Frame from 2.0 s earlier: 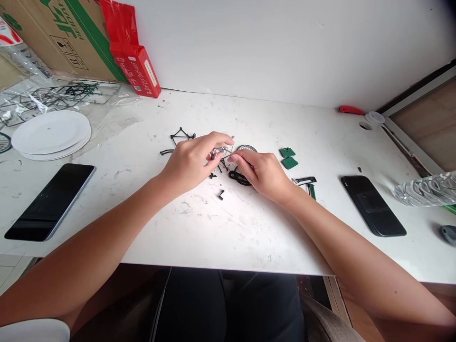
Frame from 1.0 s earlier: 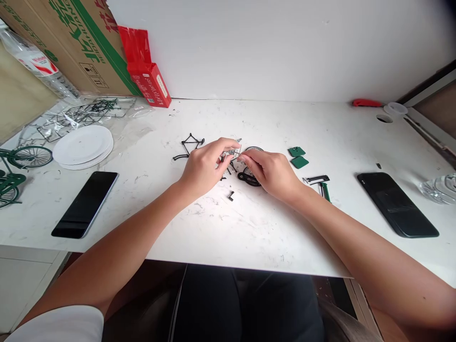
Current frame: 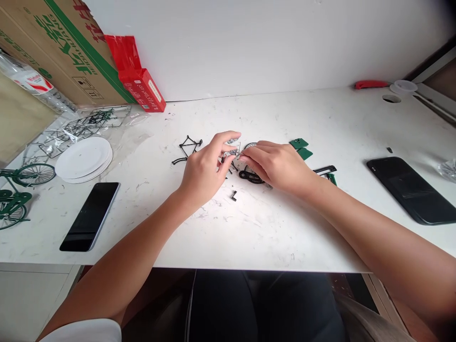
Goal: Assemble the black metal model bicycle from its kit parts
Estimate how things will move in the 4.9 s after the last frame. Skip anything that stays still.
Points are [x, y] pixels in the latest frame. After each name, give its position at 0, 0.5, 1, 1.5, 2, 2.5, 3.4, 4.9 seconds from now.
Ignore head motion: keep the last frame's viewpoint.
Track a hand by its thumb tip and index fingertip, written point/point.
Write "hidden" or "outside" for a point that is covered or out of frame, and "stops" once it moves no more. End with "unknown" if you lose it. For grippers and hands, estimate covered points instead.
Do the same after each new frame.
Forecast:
small black screwdriver: hidden hidden hidden [252, 160] [252, 156] [251, 153] [253, 152] [247, 150]
left hand: [228, 155]/[238, 137] [227, 156]/[236, 135] [227, 157]/[239, 140] [230, 162]/[237, 137] [229, 159]/[231, 134] [227, 157]/[228, 132] [230, 161]/[231, 135] [228, 160]/[226, 141]
right hand: [243, 158]/[248, 167] [237, 154]/[238, 173] [239, 152]/[264, 175] [243, 161]/[246, 160] [246, 157]/[248, 158] [248, 156]/[244, 150] [250, 151]/[242, 145] [261, 147]/[246, 152]

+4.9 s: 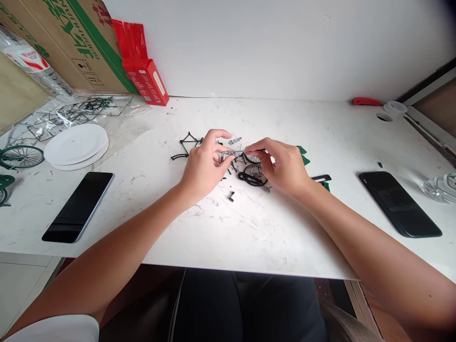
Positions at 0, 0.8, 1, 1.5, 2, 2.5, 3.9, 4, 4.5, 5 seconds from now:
small black screwdriver: [249, 152] [243, 154] [241, 153] [240, 154] [240, 154] [246, 154] [237, 154] [237, 153] [239, 152] hidden
left hand: [229, 160]/[229, 140] [228, 159]/[231, 143] [228, 158]/[232, 143] [228, 160]/[232, 145] [227, 160]/[232, 145] [227, 159]/[231, 145] [225, 157]/[224, 157] [226, 156]/[224, 157] [229, 153]/[226, 155] [232, 156]/[235, 147]
right hand: [263, 150]/[248, 154] [260, 153]/[242, 154] [257, 153]/[241, 154] [250, 154]/[241, 155] [250, 155]/[242, 156] [250, 155]/[242, 153] [243, 152]/[249, 171] [244, 150]/[241, 166] [243, 145]/[241, 168] [246, 155]/[246, 165]

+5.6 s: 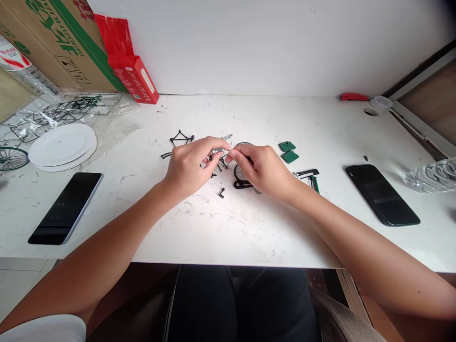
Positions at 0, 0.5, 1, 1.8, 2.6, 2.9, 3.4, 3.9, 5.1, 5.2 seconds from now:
silver model handlebar: [217, 152] [210, 141] [216, 142] [225, 154] [230, 154] [228, 153] [229, 148] [226, 153] [223, 167] [222, 169]
small black screwdriver: hidden [235, 139] [261, 142] hidden hidden hidden hidden [262, 146] stops
black model bicycle frame: [180, 139] [180, 139] [180, 139] [180, 139] [184, 144] [184, 144] [191, 135] [209, 150] [213, 158] [213, 158]
left hand: [218, 150]/[225, 149] [211, 146]/[216, 134] [216, 146]/[223, 138] [226, 158]/[231, 143] [176, 139]/[182, 135] [182, 142]/[181, 142] [187, 128]/[186, 130] [209, 140]/[209, 141] [219, 150]/[220, 153] [220, 152]/[221, 155]
right hand: [229, 150]/[228, 166] [238, 138]/[236, 150] [259, 141]/[256, 142] [234, 154]/[223, 148] [229, 159]/[226, 153] [229, 159]/[225, 154] [231, 155]/[227, 149] [226, 158]/[227, 153] [224, 178]/[226, 175] [223, 181]/[227, 178]

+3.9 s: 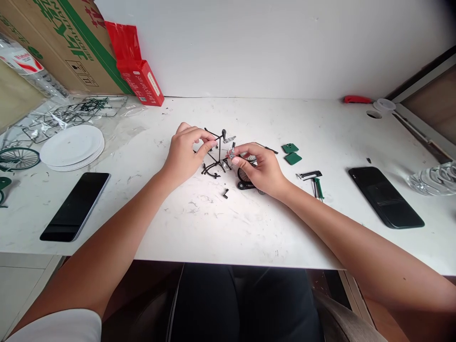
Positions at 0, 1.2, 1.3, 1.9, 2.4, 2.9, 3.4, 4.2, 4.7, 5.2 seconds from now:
silver model handlebar: [231, 155] [228, 168] [227, 170] [241, 153] [246, 148] [245, 146] [246, 150] [246, 153] [242, 148] [239, 147]
black model bicycle frame: [214, 152] [218, 160] [219, 160] [219, 154] [226, 151] [226, 149] [226, 151] [229, 155] [225, 149] [225, 150]
left hand: [214, 142]/[214, 143] [223, 152]/[224, 154] [225, 153]/[225, 156] [218, 132]/[218, 142] [232, 148]/[230, 148] [234, 146]/[230, 145] [235, 148]/[231, 148] [238, 150]/[234, 152] [234, 153]/[234, 148] [234, 154]/[233, 149]
right hand: [231, 159]/[231, 155] [228, 179]/[230, 176] [228, 182]/[231, 179] [238, 157]/[238, 157] [243, 152]/[241, 150] [243, 146]/[236, 146] [240, 153]/[239, 151] [239, 154]/[240, 155] [242, 148]/[241, 150] [240, 148]/[236, 151]

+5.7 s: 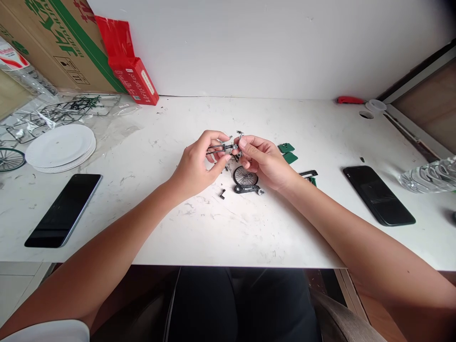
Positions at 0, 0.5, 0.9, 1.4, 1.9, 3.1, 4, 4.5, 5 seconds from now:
silver model handlebar: [237, 143] [232, 144] [227, 136] [215, 119] [207, 118] [209, 126] [224, 134] [224, 133] [231, 135]
black model bicycle frame: [223, 149] [227, 154] [225, 148] [216, 136] [209, 135] [210, 143] [221, 145] stops
black front fork with curved mudguard: [208, 175] [208, 175] [208, 175] [208, 175] [204, 172] [219, 158] [225, 159] [224, 158] [228, 157]
left hand: [228, 159]/[228, 141] [233, 165]/[233, 150] [230, 158]/[229, 142] [217, 143]/[218, 126] [217, 142]/[212, 126] [203, 126]/[213, 132] [214, 134]/[226, 140] [217, 141]/[226, 140] [236, 161]/[231, 143]
right hand: [240, 140]/[236, 146] [236, 149]/[230, 145] [246, 139]/[246, 131] [243, 144]/[242, 145] [220, 181]/[206, 180] [230, 158]/[221, 154] [227, 158]/[228, 159] [229, 155]/[230, 156] [229, 155]/[232, 159]

